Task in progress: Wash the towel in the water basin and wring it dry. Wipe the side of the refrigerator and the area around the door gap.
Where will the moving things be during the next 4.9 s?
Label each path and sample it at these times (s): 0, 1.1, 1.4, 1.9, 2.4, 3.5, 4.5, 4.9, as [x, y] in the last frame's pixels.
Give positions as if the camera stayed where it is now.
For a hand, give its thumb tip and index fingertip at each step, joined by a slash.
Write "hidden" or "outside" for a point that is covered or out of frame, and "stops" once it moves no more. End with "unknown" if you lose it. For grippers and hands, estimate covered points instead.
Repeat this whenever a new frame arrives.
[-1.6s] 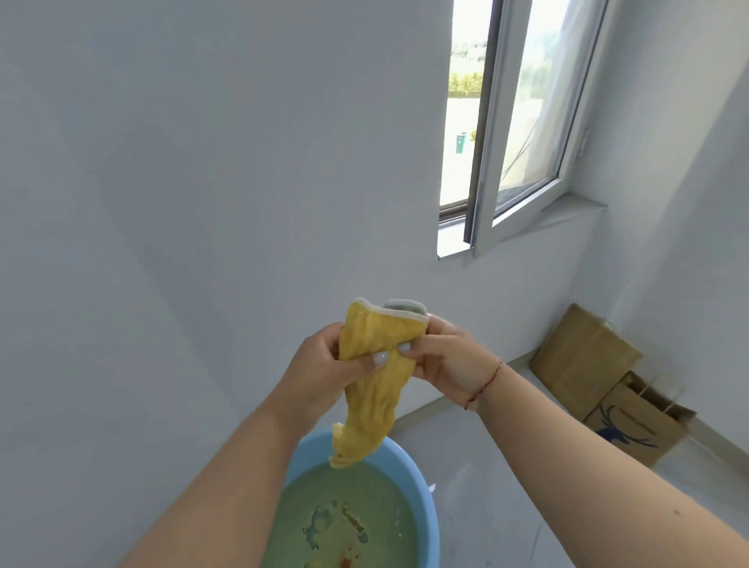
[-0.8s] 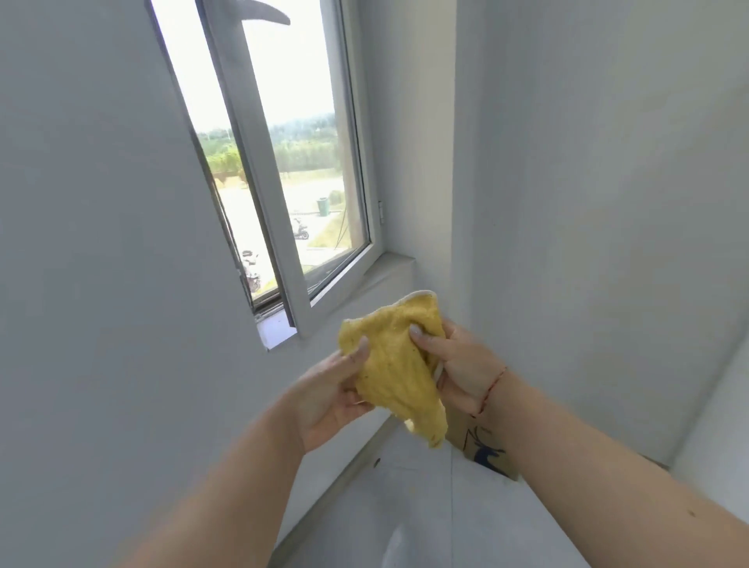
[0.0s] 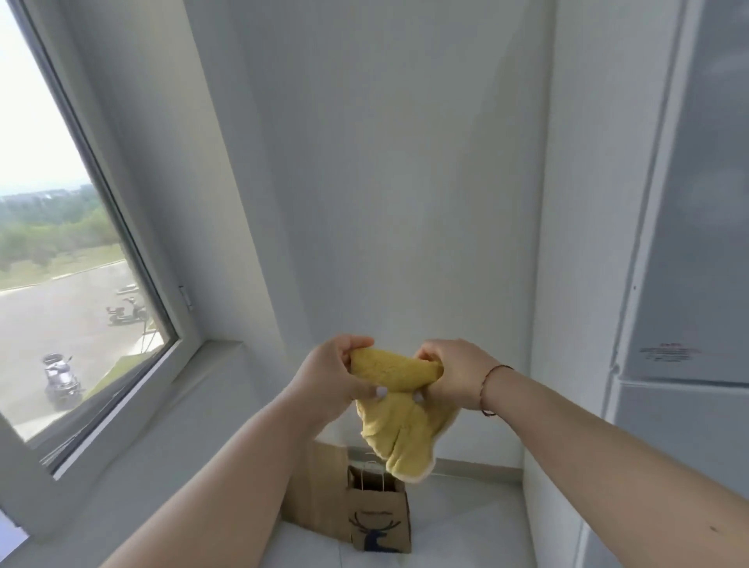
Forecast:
yellow towel with grey backing: [400, 410] [513, 267] [557, 235] [588, 128] [667, 81] outside outside outside
left hand: [388, 398]/[373, 346] [512, 214]/[521, 243] [549, 187]/[559, 223] [558, 159]/[595, 175] [585, 167]/[585, 188] outside outside outside
right hand: [414, 396]/[411, 369] [521, 242]/[520, 251] [560, 195]/[567, 192] [554, 159]/[558, 158] [616, 130]/[657, 82] outside outside [657, 20]/outside

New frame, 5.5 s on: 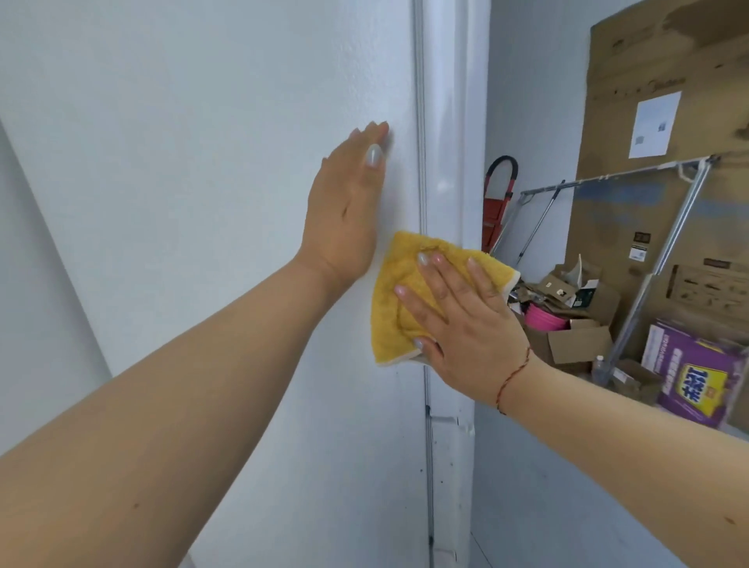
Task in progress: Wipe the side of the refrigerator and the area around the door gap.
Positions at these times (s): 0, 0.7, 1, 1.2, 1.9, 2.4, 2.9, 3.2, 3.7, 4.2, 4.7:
yellow towel with grey backing: [431, 293] [427, 412] [420, 244] [404, 318] [425, 210] [424, 219] [424, 162] [419, 127] [421, 328] [428, 447] [423, 542]
left hand: [367, 150]/[380, 127] [381, 195]/[385, 162] [367, 182]/[382, 158] [371, 186]/[382, 158] [367, 185]/[370, 154] [367, 182]/[360, 153] [367, 167]/[377, 140] [355, 153]/[385, 133] [358, 318]/[358, 287] [370, 422]/[371, 382] [393, 513]/[392, 460]
right hand: [417, 324]/[406, 276] [431, 431]/[404, 393] [404, 261]/[388, 216] [397, 344]/[380, 295] [413, 238]/[421, 164] [419, 252]/[424, 183] [419, 196]/[420, 117] [409, 166]/[413, 81] [418, 352]/[413, 294] [423, 462]/[414, 420] [423, 561]/[411, 521]

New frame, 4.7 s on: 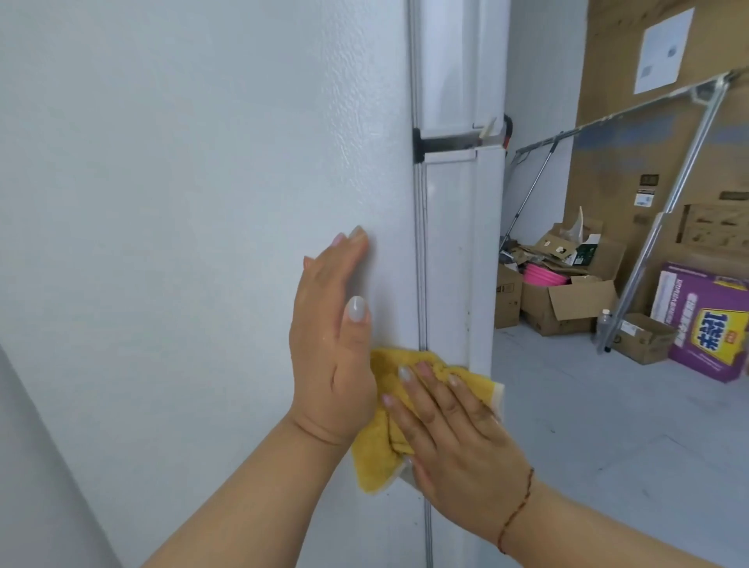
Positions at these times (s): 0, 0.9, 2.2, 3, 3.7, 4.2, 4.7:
yellow towel with grey backing: [412, 408] [423, 268] [528, 461] outside [495, 340] [485, 259] [455, 181]
small white middle refrigerator door: [461, 281] [461, 281] [461, 281] [461, 281] [661, 308] [634, 246] [630, 228]
left hand: [352, 284]/[357, 238] [356, 352]/[345, 279] [529, 421]/[528, 393] [523, 309]/[546, 300] [464, 323]/[460, 308] [447, 272]/[429, 209] [448, 276]/[430, 216]
right hand: [412, 435]/[393, 379] [423, 301]/[439, 215] [592, 377]/[564, 352] outside [520, 291]/[520, 288] [514, 246]/[503, 212] [495, 166]/[457, 156]

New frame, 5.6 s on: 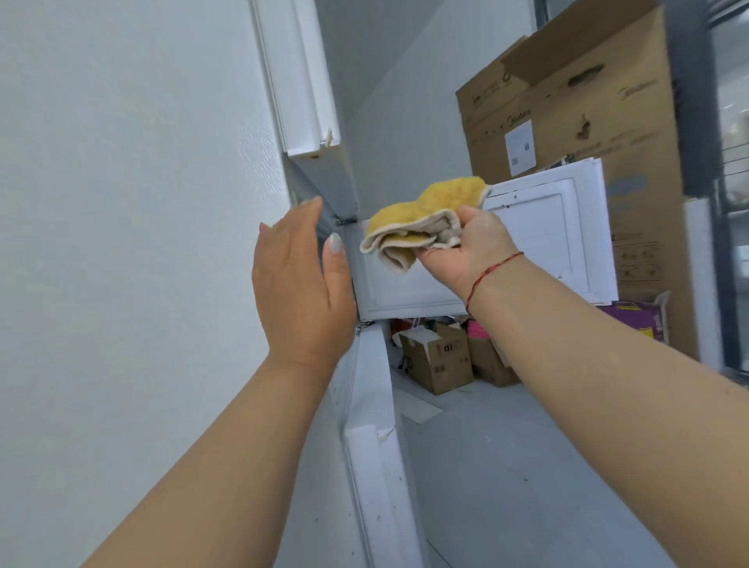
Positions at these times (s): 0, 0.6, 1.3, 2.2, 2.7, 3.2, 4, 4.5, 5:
yellow towel with grey backing: [424, 220] [491, 234] [490, 225] [433, 220] [480, 184] [432, 278] [472, 314] [369, 314] [329, 348]
small white middle refrigerator door: [503, 240] [503, 240] [503, 240] [472, 258] [439, 256] [436, 274] [430, 291] [416, 319] [374, 311]
left hand: [327, 235]/[318, 202] [441, 228]/[444, 229] [479, 214]/[489, 223] [425, 208]/[422, 221] [485, 183]/[466, 177] [428, 271]/[427, 269] [443, 306]/[456, 314] [347, 315]/[368, 299] [309, 338]/[331, 327]
right hand: [447, 204]/[420, 199] [523, 192]/[488, 212] [509, 150]/[497, 187] [476, 153]/[488, 185] [440, 140]/[461, 183] [416, 151]/[431, 176] [374, 131]/[405, 184] [415, 107]/[421, 194] [395, 155]/[379, 207]

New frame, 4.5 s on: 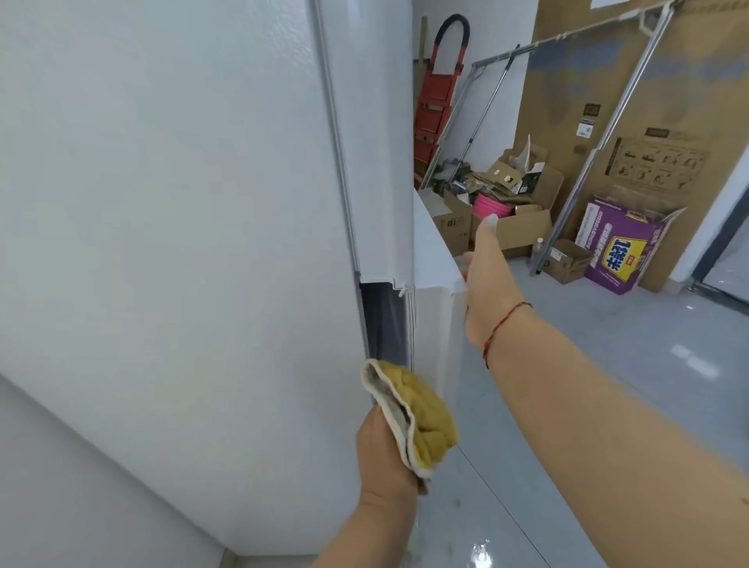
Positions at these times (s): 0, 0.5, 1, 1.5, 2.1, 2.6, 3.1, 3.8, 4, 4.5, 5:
yellow towel with grey backing: [412, 419] [384, 442] [372, 433] [359, 365] [371, 446] [376, 463] [381, 447] [378, 480] [377, 443] [379, 509] [381, 447]
small white middle refrigerator door: [435, 328] [403, 310] stops
left hand: [395, 408]/[413, 408] [369, 429]/[384, 420] [306, 405]/[357, 416] [285, 411]/[322, 415] [318, 453]/[347, 446] [346, 472]/[353, 421] [351, 472]/[349, 421] [355, 469]/[357, 418] [344, 465]/[349, 418] [345, 493]/[347, 435] [338, 498]/[349, 478]
right hand: [489, 207]/[468, 253] [456, 296]/[430, 313] [380, 435]/[368, 399] [373, 383]/[343, 360] [381, 460]/[360, 441] [390, 470]/[368, 460] [381, 460]/[365, 449] [397, 488]/[369, 476] [374, 462]/[357, 445] [404, 524]/[375, 509] [380, 464]/[372, 443]

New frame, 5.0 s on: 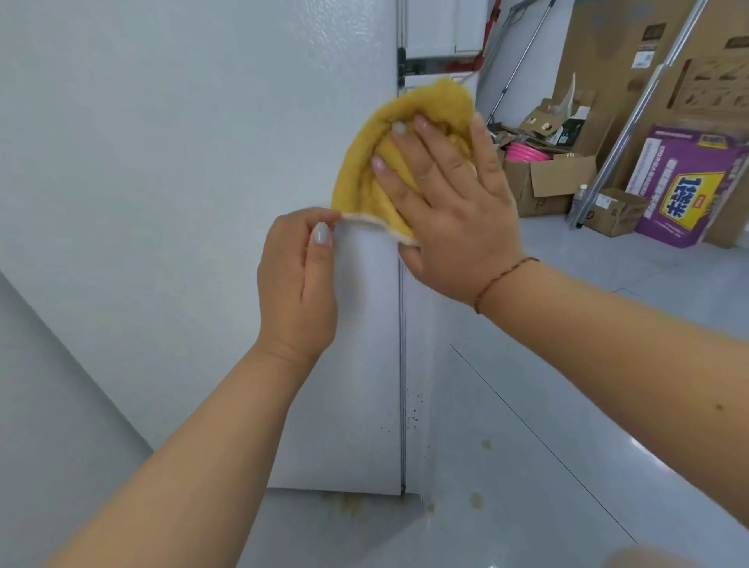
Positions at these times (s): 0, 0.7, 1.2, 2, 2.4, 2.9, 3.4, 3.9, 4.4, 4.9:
yellow towel with grey backing: [404, 158] [395, 397] [393, 434] [411, 418] [402, 462] [405, 495] [397, 462] [393, 425] [384, 517] outside
left hand: [314, 221]/[338, 218] [349, 384]/[376, 410] [356, 423]/[388, 432] [349, 407]/[383, 426] [348, 437]/[376, 451] [352, 455]/[384, 468] [330, 475]/[363, 482] [342, 430]/[377, 444] [372, 503]/[376, 485] [351, 488]/[374, 517]
right hand: [398, 206]/[388, 148] [407, 444]/[387, 397] [406, 492]/[392, 445] [425, 411]/[426, 403] [452, 453]/[413, 437] [443, 486]/[417, 486] [457, 458]/[419, 447] [449, 436]/[408, 425] [394, 493]/[390, 500] [359, 543]/[356, 539]

